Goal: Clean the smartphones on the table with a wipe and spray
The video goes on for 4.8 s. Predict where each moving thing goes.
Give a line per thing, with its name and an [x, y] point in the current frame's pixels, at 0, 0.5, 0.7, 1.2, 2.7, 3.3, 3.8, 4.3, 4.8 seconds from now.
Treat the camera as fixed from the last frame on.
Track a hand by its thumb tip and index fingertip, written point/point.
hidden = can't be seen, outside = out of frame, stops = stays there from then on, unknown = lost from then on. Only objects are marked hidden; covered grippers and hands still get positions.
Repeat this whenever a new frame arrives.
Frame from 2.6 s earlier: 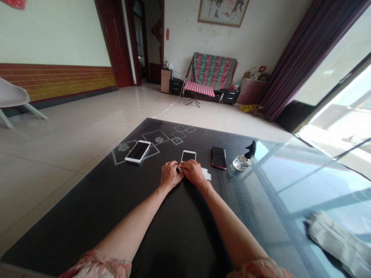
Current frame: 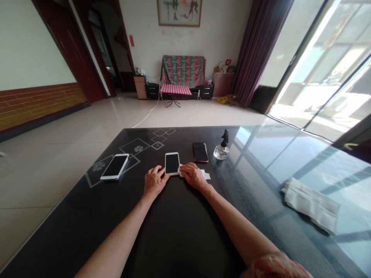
white smartphone: [172, 164] [172, 163] [172, 163] [173, 164] [172, 164] [171, 164] [171, 163] [170, 165] [180, 167]
white wipe: [200, 173] [196, 173] [193, 169] [191, 162] [190, 165] [187, 167] [191, 166] [182, 161] [194, 163]
right hand: [182, 171]/[178, 172] [179, 170]/[174, 172] [177, 166]/[175, 169] [176, 158]/[174, 160] [175, 163]/[172, 167] [172, 165]/[169, 168] [176, 163]/[173, 166] [167, 158]/[164, 160] [179, 158]/[176, 159]

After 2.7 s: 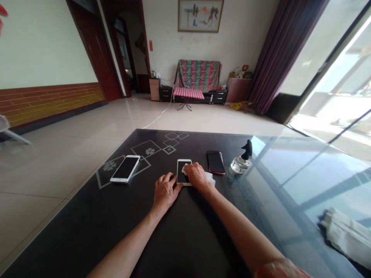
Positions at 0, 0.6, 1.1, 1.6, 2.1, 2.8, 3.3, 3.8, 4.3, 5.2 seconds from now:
white smartphone: [184, 172] [184, 172] [184, 172] [183, 174] [193, 176] [194, 176] [194, 178] [184, 180] stops
white wipe: [205, 176] [202, 178] [207, 177] [196, 170] [209, 174] [210, 171] [211, 169] [211, 180] [214, 183] [217, 187]
left hand: [181, 183]/[179, 177] [182, 183]/[179, 178] [183, 184]/[180, 177] [183, 184]/[179, 178] [185, 186]/[181, 179] [192, 194]/[183, 176] [197, 191]/[184, 179] [180, 194]/[173, 177] [177, 189]/[175, 172] [176, 188]/[173, 172]
right hand: [188, 171]/[185, 175] [185, 174]/[181, 176] [190, 172]/[186, 174] [179, 165]/[176, 167] [193, 167]/[189, 167] [191, 165]/[187, 165] [192, 166]/[187, 165] [193, 174]/[188, 173] [193, 174]/[190, 175] [197, 175]/[195, 177]

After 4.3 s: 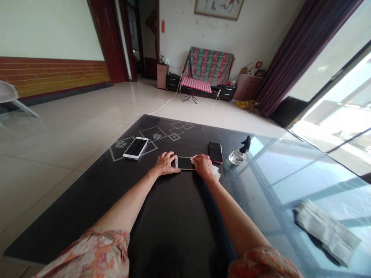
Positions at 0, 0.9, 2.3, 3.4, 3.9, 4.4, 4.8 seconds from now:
white wipe: [212, 169] [214, 173] [198, 174] [210, 177] stops
right hand: [194, 159]/[192, 161] [198, 161]/[195, 162] [180, 164]/[177, 165] [193, 166]/[190, 164] stops

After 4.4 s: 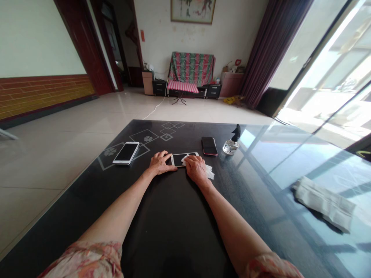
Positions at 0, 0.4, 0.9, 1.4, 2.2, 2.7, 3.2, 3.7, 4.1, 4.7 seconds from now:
white wipe: [206, 169] [205, 169] [204, 168] [209, 169] [208, 169] [200, 170] [210, 165] [207, 165] [198, 166] [201, 164]
right hand: [186, 161]/[183, 160] [186, 162]/[182, 161] [184, 162]/[180, 161] [192, 159]/[189, 159] [190, 162]/[186, 161] [181, 163]/[177, 163] [194, 157]/[190, 156] [189, 159]/[186, 158] [179, 163]/[175, 163] [182, 161]/[178, 160]

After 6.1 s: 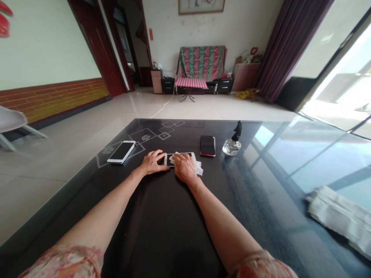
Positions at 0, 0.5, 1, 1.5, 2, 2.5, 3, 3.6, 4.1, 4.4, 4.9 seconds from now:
white wipe: [195, 166] [190, 167] [209, 171] [204, 169] [204, 170] [205, 169] [204, 170] [205, 170] [204, 170] [205, 169] [201, 171]
right hand: [175, 162]/[172, 158] [170, 162]/[167, 159] [189, 165]/[185, 162] [184, 168]/[178, 163] [183, 168]/[178, 163] [184, 168]/[178, 164] [184, 168]/[178, 164] [184, 167]/[178, 163] [185, 167]/[179, 164] [185, 167]/[179, 163] [179, 169]/[174, 163]

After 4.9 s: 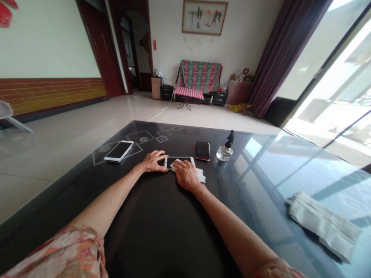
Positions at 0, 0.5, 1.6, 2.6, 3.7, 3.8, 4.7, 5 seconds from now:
white smartphone: [179, 163] [179, 163] [191, 165] [191, 169] [188, 167] stops
white wipe: [197, 173] [202, 175] [213, 179] [206, 178] [206, 174] [202, 173] [208, 173] [200, 173]
left hand: [167, 170]/[168, 156] [167, 171]/[168, 157] [179, 170]/[182, 157] [177, 177]/[180, 161] [176, 174]/[178, 159] stops
right hand: [176, 170]/[171, 165] [184, 169]/[180, 164] [196, 169]/[192, 165] [187, 171]/[185, 166] [188, 168]/[186, 162] [184, 168]/[180, 162] [190, 167]/[186, 161] [181, 169]/[177, 163]

